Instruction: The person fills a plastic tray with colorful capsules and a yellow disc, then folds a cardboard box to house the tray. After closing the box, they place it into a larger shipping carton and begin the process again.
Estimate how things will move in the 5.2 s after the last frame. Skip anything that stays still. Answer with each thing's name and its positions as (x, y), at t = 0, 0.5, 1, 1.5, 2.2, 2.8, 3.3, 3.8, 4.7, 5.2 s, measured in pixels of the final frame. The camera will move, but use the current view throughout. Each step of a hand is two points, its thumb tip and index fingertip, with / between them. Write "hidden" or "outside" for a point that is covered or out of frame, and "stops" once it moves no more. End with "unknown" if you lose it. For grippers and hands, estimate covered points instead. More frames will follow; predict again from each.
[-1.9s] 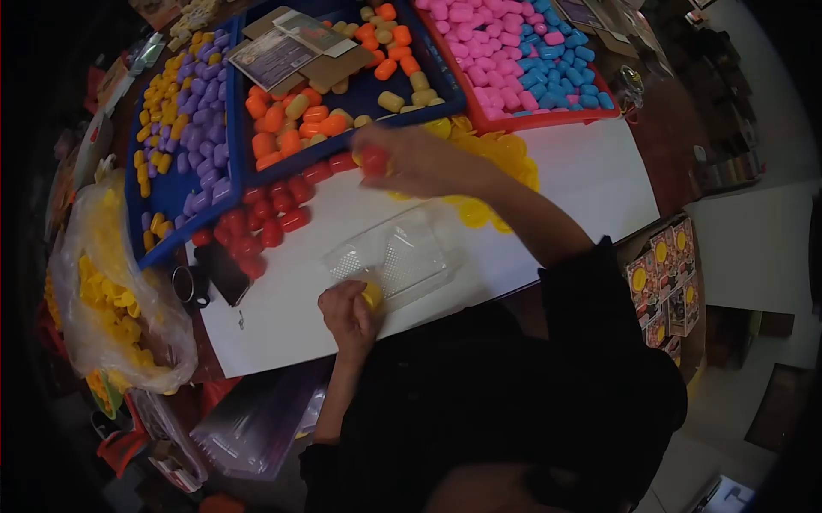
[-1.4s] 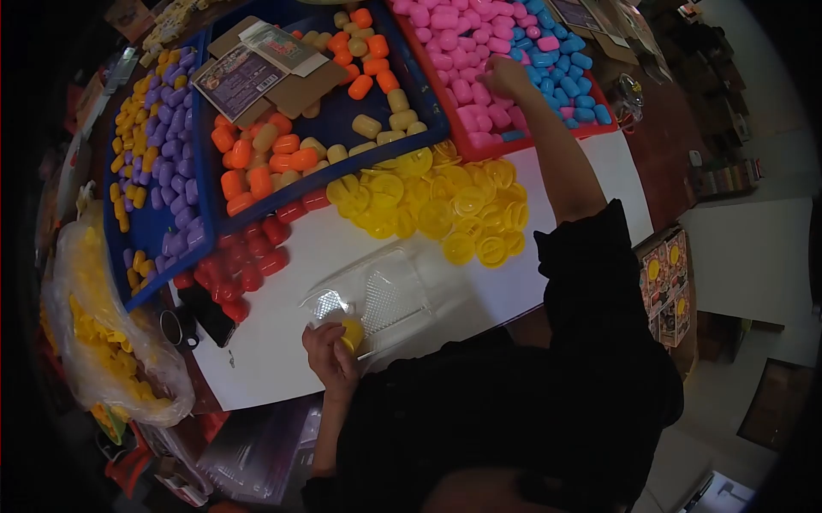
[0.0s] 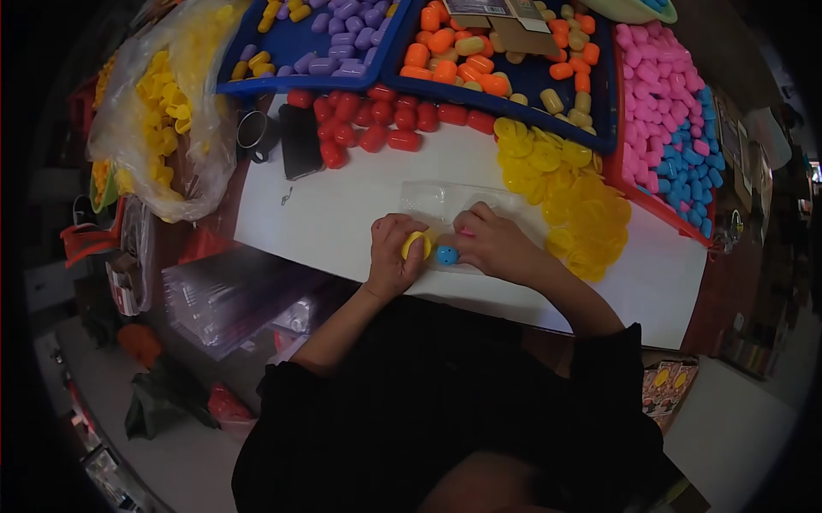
clear plastic tray: (462, 224) (460, 226) (456, 234) (456, 234) (456, 234) (456, 234) (451, 228) (412, 217) stops
yellow plastic cup piece: (416, 246) (370, 227) stops
pink capsule: (466, 233) (471, 251) stops
blue capsule: (446, 255) (447, 249) (396, 239) stops
orange capsule: hidden hidden hidden hidden (499, 230) (481, 241) (443, 227) stops
tan capsule: (551, 101) (551, 101) (551, 101) (552, 94) (518, 241) (510, 237) (489, 233) (458, 228) stops
purple capsule: hidden hidden hidden hidden (474, 227) hidden hidden (414, 217) stops
yellow capsule: hidden hidden hidden hidden (467, 219) (484, 206) (457, 202) (433, 199) stops
printed cardboard box: (503, 15) (503, 15) (503, 15) (503, 15) hidden hidden hidden (490, 4) (616, 264) (564, 327)
left hand: (422, 242)/(422, 229) (368, 172)/(353, 142) (282, 43)/(280, 35) (314, 31)/(311, 19) (472, 245)/(470, 222) (481, 219)/(494, 194) (460, 211)/(465, 203) (440, 154)/(438, 149) (522, 265)/(558, 205) (528, 350)/(561, 259)
right hand: (458, 264)/(445, 239) (464, 284)/(448, 234) (552, 254)/(555, 201) (547, 104)/(545, 82) (498, 241)/(504, 208) (488, 255)/(492, 230) (480, 274)/(494, 236) (522, 36)/(550, 21) (666, 263)/(669, 244) (552, 363)/(605, 345)

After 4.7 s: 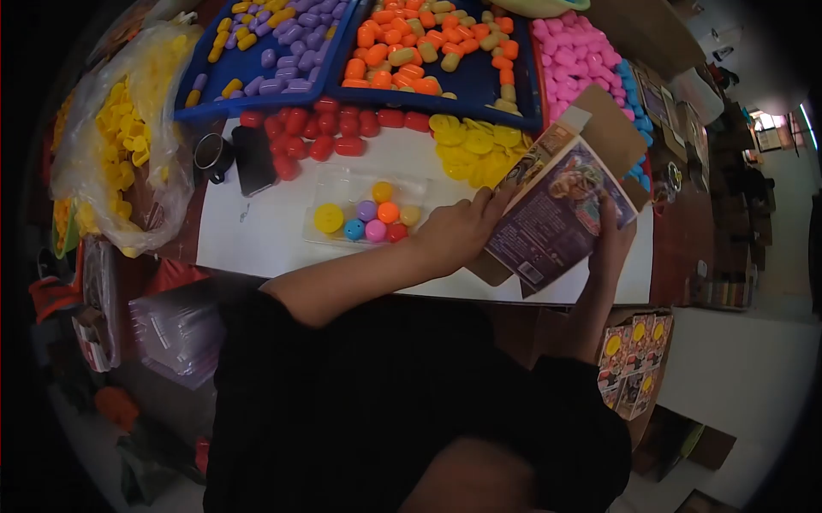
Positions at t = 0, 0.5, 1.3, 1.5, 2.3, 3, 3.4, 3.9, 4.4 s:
clear plastic tray: (366, 212) (366, 212) (366, 212) (366, 212) (381, 216) (380, 236) (377, 242) (338, 244) (342, 236)
yellow plastic cup piece: (329, 219) (329, 219) (329, 219) (329, 219) (329, 219) (329, 219) (329, 219) (329, 219) (320, 236)
red capsule: (397, 232) (397, 232) (397, 232) (397, 232) (400, 232) (399, 254) (400, 260) hidden hidden
pink capsule: (375, 230) (375, 230) (375, 230) (375, 230) (379, 229) (376, 250) (377, 253) (361, 256) (367, 256)
blue capsule: (355, 230) (355, 230) (355, 230) (355, 230) (355, 230) (355, 230) (355, 230) (355, 230) (349, 248)
orange capsule: (388, 213) (388, 213) (388, 213) (388, 213) (393, 212) (394, 233) (395, 239) hidden hidden
tan capsule: (410, 215) (410, 215) (410, 215) (410, 215) (412, 214) (416, 238) (416, 244) hidden hidden
purple capsule: (367, 210) (367, 210) (367, 210) (367, 210) (371, 221) (375, 231) (373, 236) (359, 236) (364, 234)
yellow capsule: (383, 192) (383, 192) (383, 192) (383, 192) (382, 192) (390, 217) (388, 220) (368, 219) (374, 217)
printed cardboard box: (559, 205) (525, 252) (518, 257) (593, 252) (521, 275) (474, 254) (469, 254) (419, 246) (425, 245)
left hand: (475, 235)/(496, 173) (498, 287)/(506, 197) (487, 294)/(507, 263) (473, 253)/(440, 151) (373, 247)/(422, 176) (352, 258)/(407, 195) (347, 258)/(403, 197) (347, 222)/(344, 175) (313, 231)/(315, 230)
right hand: (606, 201)/(606, 188) (525, 311)/(570, 279) (520, 302)/(560, 215) (636, 324)/(656, 272) (484, 293)/(483, 284) (443, 273)/(436, 272) (437, 278)/(428, 278) (380, 278)/(377, 275) (379, 277)/(379, 276)

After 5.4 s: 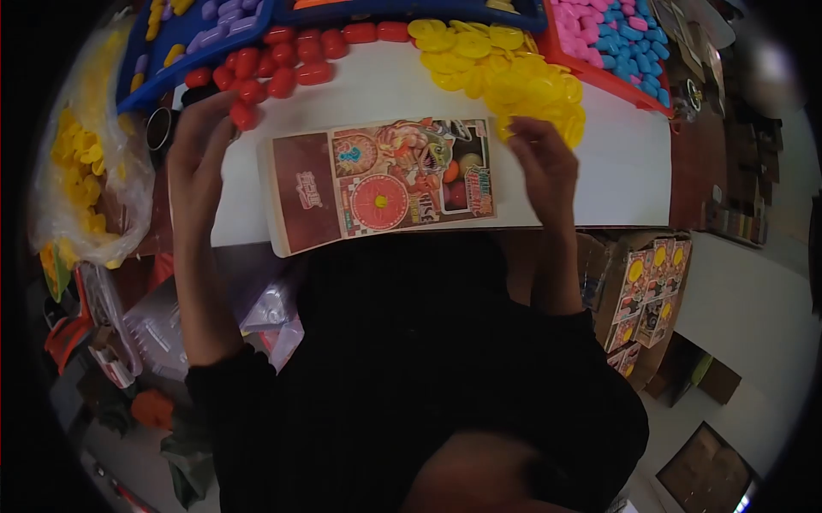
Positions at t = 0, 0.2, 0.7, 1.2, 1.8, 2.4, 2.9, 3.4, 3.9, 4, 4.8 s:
printed cardboard box: (385, 182) (387, 175) (399, 160) (397, 157) (398, 162) (400, 166) (398, 162) (392, 162) (401, 195) (409, 202) (401, 195)
yellow disc: hidden (515, 131) (440, 152) (395, 180) (393, 184) (395, 188) (395, 184) (392, 183) (451, 204) (486, 218) hidden
left hand: (239, 124)/(239, 98) (348, 240)/(358, 194) (380, 213)/(385, 169) (380, 217)/(372, 130) (370, 195)/(371, 161) (368, 196)/(371, 168) (368, 180)/(366, 156) (330, 141)/(312, 127) (326, 155)/(323, 96) (282, 127)/(293, 33) (398, 255)/(398, 151)
right hand: (503, 145)/(511, 123) (528, 146)/(524, 134) (453, 161)/(456, 147) (410, 201)/(409, 171) (413, 202)/(411, 184) (414, 198)/(413, 183) (438, 172)/(425, 155) (402, 206)/(409, 168) (384, 279)/(385, 229) (451, 261)/(470, 227) (430, 232)/(436, 189)

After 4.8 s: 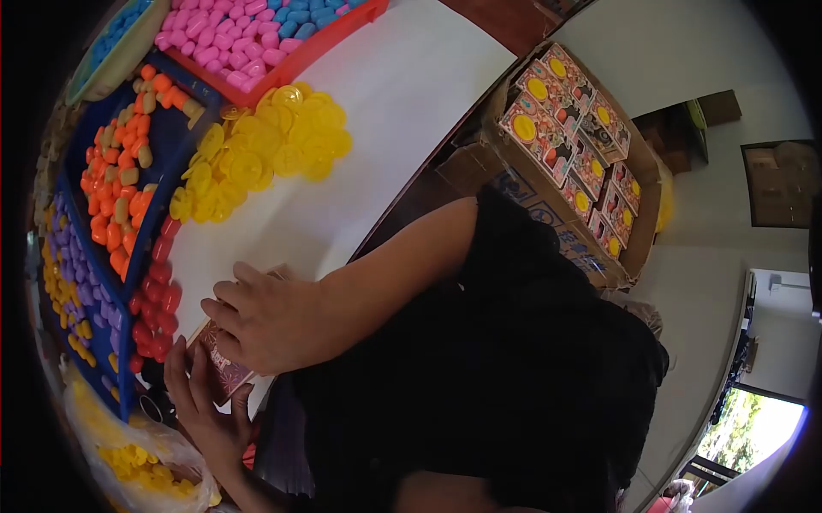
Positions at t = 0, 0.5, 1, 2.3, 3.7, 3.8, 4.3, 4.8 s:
printed cardboard box: (234, 346) (226, 355) (221, 332) (598, 148) hidden hidden hidden hidden
clear plastic tray: hidden hidden hidden hidden outside outside (260, 303) (233, 299)
left hand: (250, 389)/(195, 341) (258, 386)/(196, 340) (243, 383)/(235, 375) (209, 485)/(196, 491) outside outside (206, 420)/(180, 419) (149, 446)/(141, 451)
right hand: (254, 357)/(235, 329) (282, 364)/(214, 339) (292, 322)/(245, 323) (581, 162)/(599, 148) (423, 112)/(423, 100) (402, 136)/(398, 123) (310, 316)/(289, 319) (277, 315)/(262, 317)

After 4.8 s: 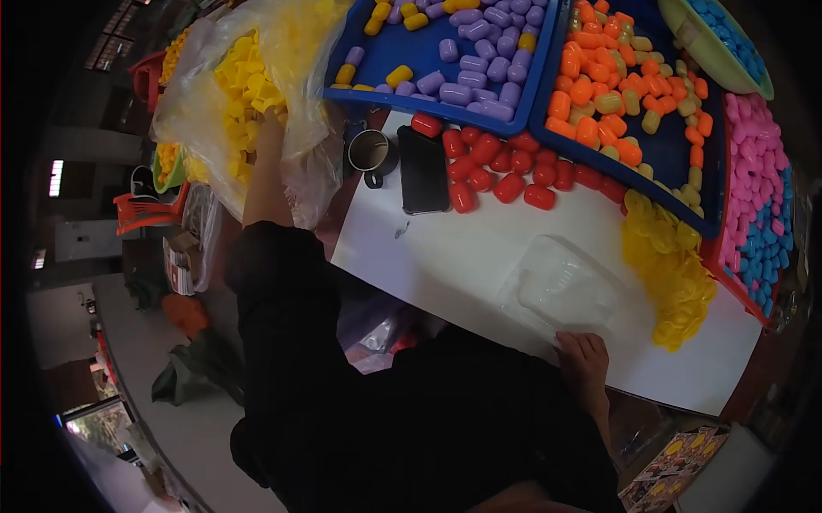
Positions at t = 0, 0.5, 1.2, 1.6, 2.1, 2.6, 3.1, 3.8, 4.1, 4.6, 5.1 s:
clear plastic tray: (565, 292) (555, 294) (555, 303) (555, 302) (555, 292) (541, 297) (536, 297) (550, 292) (561, 272) (562, 274) (554, 280)
yellow plastic cup piece: hidden (375, 207) (521, 299) (524, 306) (520, 303) (514, 308) (514, 309) (520, 302) (525, 292) stops
pink capsule: hidden hidden hidden hidden hidden hidden hidden (742, 259) (690, 277) (573, 304) (566, 306)
blue capsule: hidden hidden hidden hidden hidden hidden hidden (740, 242) (548, 301) stops
left hand: (285, 119)/(273, 105) (383, 200)/(386, 194) (530, 303)/(530, 292) (533, 310)/(534, 302) (526, 307)/(528, 301) (526, 307)/(524, 299) (525, 309)/(523, 301) (525, 303)/(528, 296) (535, 290)/(537, 282) (490, 178)/(479, 147) (416, 92)/(417, 78)
right hand: (562, 347)/(561, 337) (554, 350)/(555, 335) (557, 351)/(557, 338) (529, 206)/(523, 201) (769, 213)/(773, 216) (775, 224)/(779, 216) (772, 225)/(774, 222) (731, 251)/(739, 233) (568, 317)/(554, 293) (583, 322)/(572, 284) (690, 174)/(696, 162)

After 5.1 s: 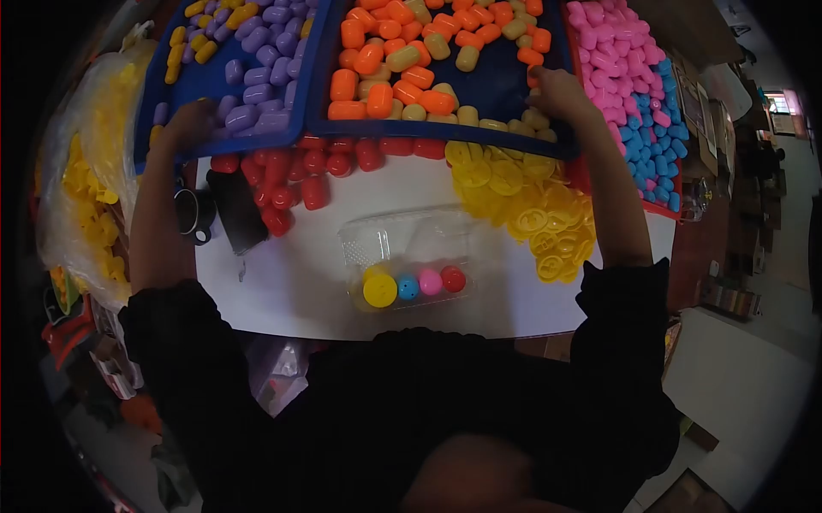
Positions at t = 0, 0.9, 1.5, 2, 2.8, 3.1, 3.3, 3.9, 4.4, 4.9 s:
clear plastic tray: (406, 256) (406, 256) (406, 256) (406, 256) (406, 256) (406, 256) (406, 256) (378, 268) stops
yellow plastic cup piece: (379, 289) (379, 289) (379, 289) (379, 289) (379, 289) (379, 289) (379, 289) (327, 292) stops
red capsule: (452, 278) (452, 278) (452, 278) (452, 278) (452, 278) (452, 278) (452, 278) (402, 290) (405, 301) (405, 301)
pink capsule: (430, 282) (430, 282) (430, 282) (430, 282) (430, 282) (430, 282) (430, 282) (378, 291) (381, 301) (381, 301)
blue capsule: (407, 287) (407, 287) (407, 287) (407, 287) (407, 287) (407, 287) (407, 287) (356, 298) stops
orange capsule: hidden (483, 77) (432, 270) (433, 272) (427, 268) (434, 282) (435, 284) (390, 274) stops
tan capsule: hidden hidden (462, 277) (468, 276) (459, 280) (456, 281) (456, 281) (415, 273) stops
yellow capsule: hidden (244, 108) (410, 281) (410, 274) (406, 313) (406, 313) (406, 313) (368, 283) stops
purple capsule: hidden hidden hidden hidden (359, 257) (398, 243) (423, 254) (380, 250) (381, 258) (381, 258)
left hand: (216, 128)/(215, 111) (245, 128)/(256, 108) (420, 275)/(414, 244) (405, 270)/(399, 252) (379, 281)/(357, 242) (405, 266)/(390, 236) (423, 274)/(425, 250) (335, 291)/(332, 281) (247, 250)/(234, 230) (267, 178)/(256, 169)
right hand: (531, 97)/(537, 82) (483, 93)/(487, 71) (442, 296)/(440, 259) (449, 283)/(456, 254) (411, 276)/(424, 254) (420, 306)/(425, 267) (458, 313)/(474, 259) (401, 321)/(431, 268) (709, 172)/(705, 168) (705, 147)/(704, 154)

